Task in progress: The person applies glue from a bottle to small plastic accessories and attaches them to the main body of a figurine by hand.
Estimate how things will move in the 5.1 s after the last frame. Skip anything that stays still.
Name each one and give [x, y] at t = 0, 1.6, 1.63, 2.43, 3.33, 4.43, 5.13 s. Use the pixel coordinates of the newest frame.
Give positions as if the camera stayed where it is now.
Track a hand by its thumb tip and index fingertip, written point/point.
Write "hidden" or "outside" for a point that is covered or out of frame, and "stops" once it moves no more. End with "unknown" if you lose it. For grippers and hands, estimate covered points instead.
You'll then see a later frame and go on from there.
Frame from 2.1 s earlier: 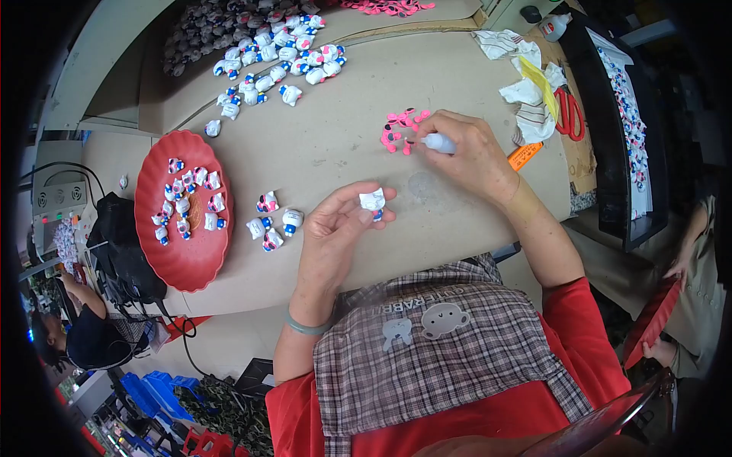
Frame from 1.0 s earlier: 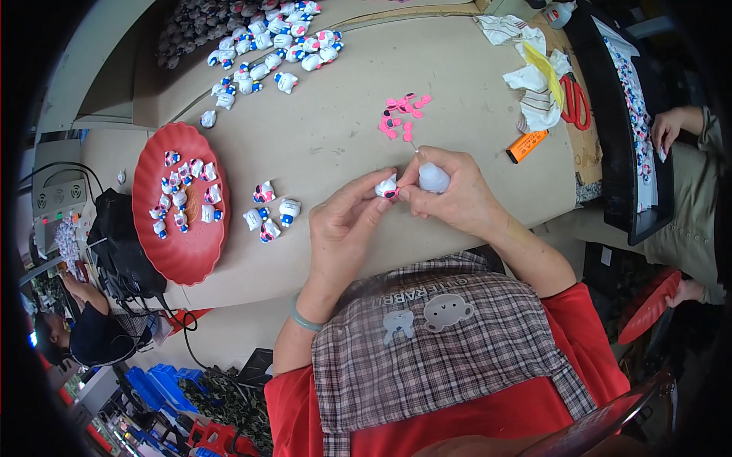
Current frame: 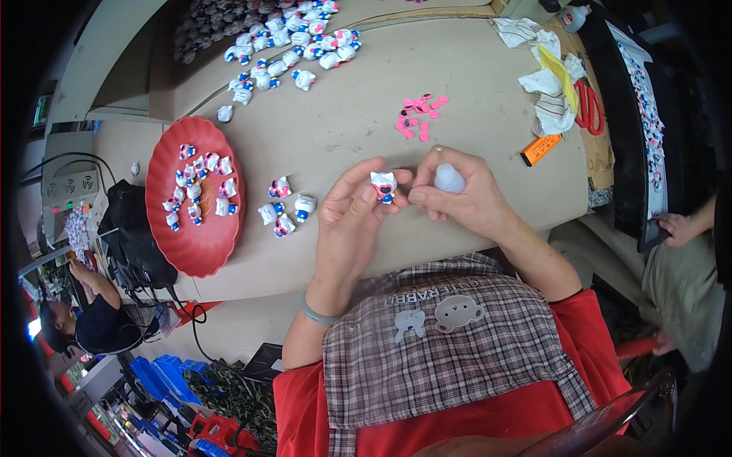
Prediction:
translucent glue bottle: [448, 177] [479, 155] [478, 154] [472, 153] [482, 156] [478, 178] [472, 179]
white and blue cat figurine: [384, 185] hidden hidden [228, 172] stops
white and blue cat figurine: [303, 79] [303, 79] [303, 79] [355, 136] [391, 182] stops
left hand: [373, 188]/[382, 161] [243, 116]/[247, 93] [259, 106]/[264, 83] [357, 139]/[361, 113] [390, 193]/[388, 158] [392, 198]/[388, 165] [393, 196]/[385, 163]
right hand: [414, 192]/[424, 188] [446, 163]/[453, 162] [446, 163]/[453, 163] [465, 162]/[458, 130] [469, 162]/[481, 125] [475, 182]/[478, 141] [466, 181]/[471, 142]

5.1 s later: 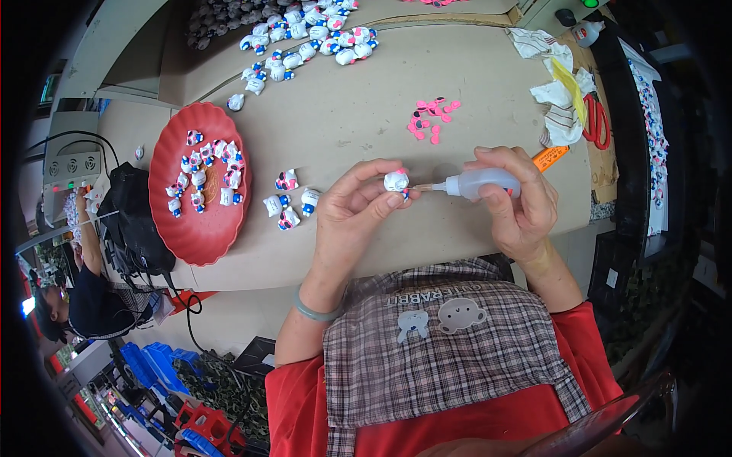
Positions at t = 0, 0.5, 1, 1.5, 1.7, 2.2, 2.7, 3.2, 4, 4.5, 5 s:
translucent glue bottle: [482, 184] [483, 183] [486, 183] [479, 184] [481, 185] [484, 180] [484, 183] [482, 180] [492, 135] [457, 141] [472, 134]
tiny pink sunglasses: hidden hidden hidden hidden hidden hidden hidden hidden [436, 134] [438, 143] [440, 152]
left hand: [401, 196]/[395, 164] [401, 196]/[400, 161] [400, 195]/[401, 160] [400, 194]/[399, 159] [397, 191]/[397, 156] [400, 193]/[402, 158] [395, 190]/[399, 159] [397, 191]/[401, 161] [386, 196]/[385, 161] stops
right hand: [476, 185]/[483, 148] [477, 188]/[487, 149] [481, 187]/[490, 149] [473, 187]/[487, 152] [475, 188]/[486, 151] [480, 184]/[490, 146] [479, 186]/[488, 151] [480, 183]/[486, 148] [472, 145]/[480, 132] [453, 146]/[442, 128] [446, 152]/[439, 149]

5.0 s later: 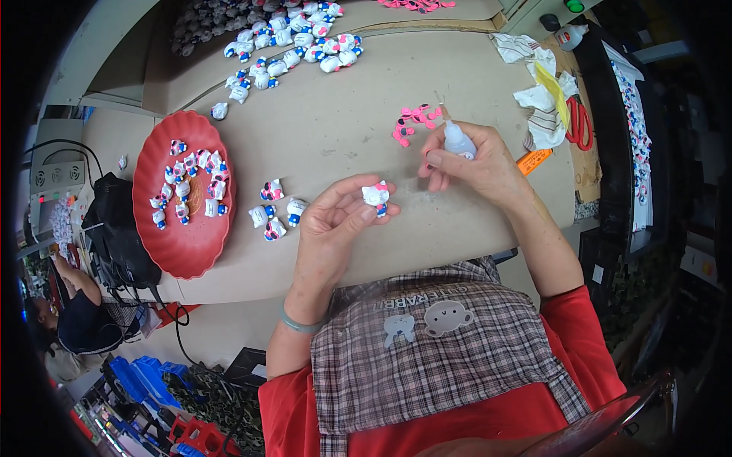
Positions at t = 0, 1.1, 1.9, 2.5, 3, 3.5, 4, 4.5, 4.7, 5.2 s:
translucent glue bottle: [457, 141] [446, 185] [440, 196] [438, 192] [455, 183] [462, 181] [465, 167] [479, 159] [478, 162] [474, 179]
white and blue cat figurine: [376, 197] [399, 199] [397, 202] [381, 203] hidden hidden hidden [287, 211] stops
white and blue cat figurine: [331, 64] [331, 64] [331, 64] [331, 64] [331, 64] [340, 88] [351, 117] [377, 178] [384, 188] [384, 189]
tiny pink sunglasses: [426, 159] [404, 205] [403, 205] [389, 205] hidden hidden hidden hidden hidden hidden
left hand: [375, 208]/[375, 175] [397, 212]/[394, 180] [400, 213]/[400, 191] [384, 211]/[382, 186] [301, 192]/[305, 170] [330, 75]/[335, 56] [338, 110]/[346, 96] [379, 188]/[378, 154] [385, 201]/[380, 164] [387, 204]/[383, 169]
right hand: [432, 158]/[425, 156] [415, 203]/[422, 193] [408, 204]/[424, 190] [405, 202]/[417, 190] [425, 191]/[434, 185] [433, 191]/[441, 187] [457, 170]/[456, 145] [473, 163]/[468, 134] [477, 161]/[480, 125] [474, 183]/[478, 146]

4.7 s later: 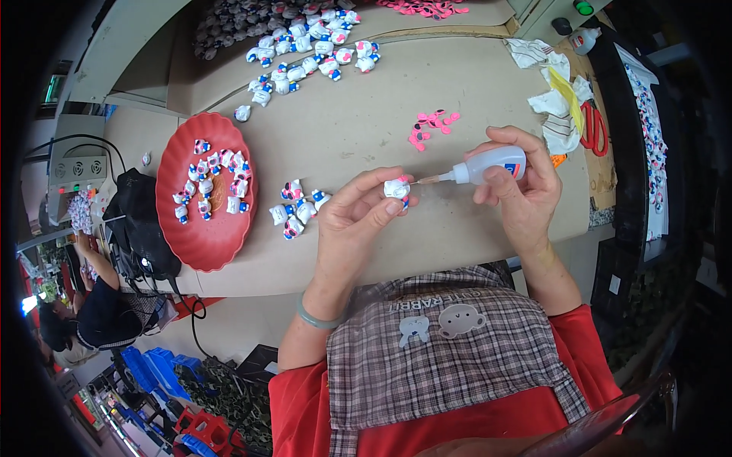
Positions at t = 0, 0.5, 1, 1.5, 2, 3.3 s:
translucent glue bottle: [488, 167] [484, 183] [479, 186] stops
right hand: [487, 166]/[491, 131] [484, 187]/[488, 151] [475, 190]/[484, 153] [470, 191]/[480, 155] [472, 192]/[483, 156] [476, 192]/[484, 157]

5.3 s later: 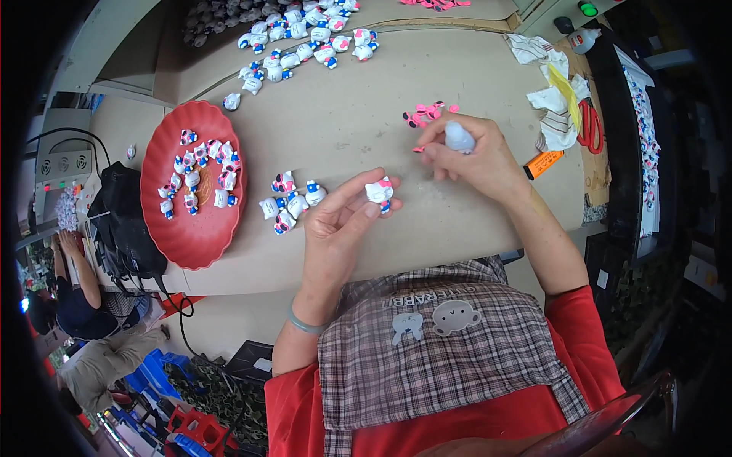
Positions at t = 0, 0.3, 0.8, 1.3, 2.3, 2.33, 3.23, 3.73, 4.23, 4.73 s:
translucent glue bottle: [459, 137] [469, 162] [453, 182] [448, 188] [446, 188] [446, 190] [453, 180] [453, 179] [484, 159] [492, 165]
white and blue cat figurine: [380, 193] [396, 187] [406, 194] [402, 195] [400, 192] [400, 193] hidden hidden hidden [310, 172]
white and blue cat figurine: [326, 55] [326, 55] [326, 55] [326, 55] [326, 55] [326, 55] [326, 55] [355, 98] [391, 157] [398, 182]
tiny pink sunglasses: [420, 150] [425, 182] [413, 201] [411, 200] [407, 197] [407, 197] hidden hidden hidden hidden
left hand: [377, 206]/[379, 169] [394, 202]/[393, 167] [404, 208]/[403, 174] [404, 207]/[406, 181] [395, 204]/[396, 178] [396, 204]/[397, 178] [311, 147]/[309, 136] [336, 62]/[328, 49] [396, 167]/[394, 130] [401, 197]/[391, 158]
right hand: [431, 149]/[429, 144] [437, 178]/[431, 175] [423, 197]/[428, 197] [416, 199]/[427, 196] [409, 200]/[420, 184] [410, 200]/[421, 183] [424, 191]/[429, 183] [423, 191]/[429, 183] [476, 160]/[473, 135] [497, 164]/[494, 133]

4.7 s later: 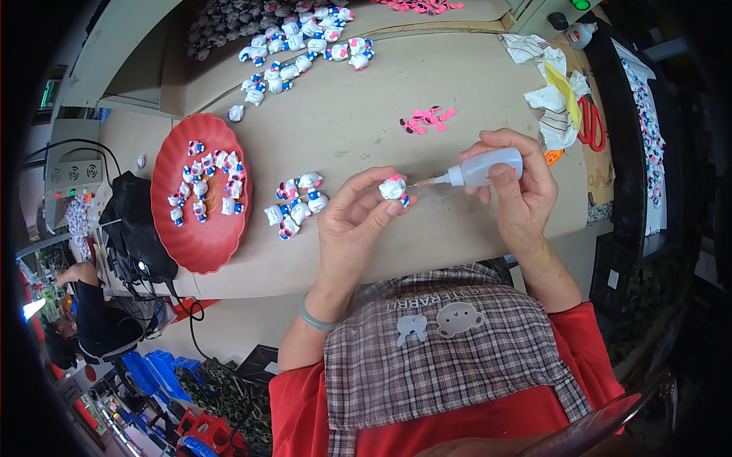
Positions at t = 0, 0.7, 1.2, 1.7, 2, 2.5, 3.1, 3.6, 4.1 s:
translucent glue bottle: [485, 168] [476, 180] [471, 183] [476, 181] [481, 180] [482, 177] [477, 178] [477, 178] [487, 149]
right hand: [490, 167]/[487, 136] [478, 177]/[480, 150] [468, 181]/[471, 153] [477, 181]/[479, 151] [484, 181]/[485, 149] [487, 176]/[488, 147] [483, 175]/[481, 148] [484, 174]/[480, 146] [482, 149]/[488, 124]

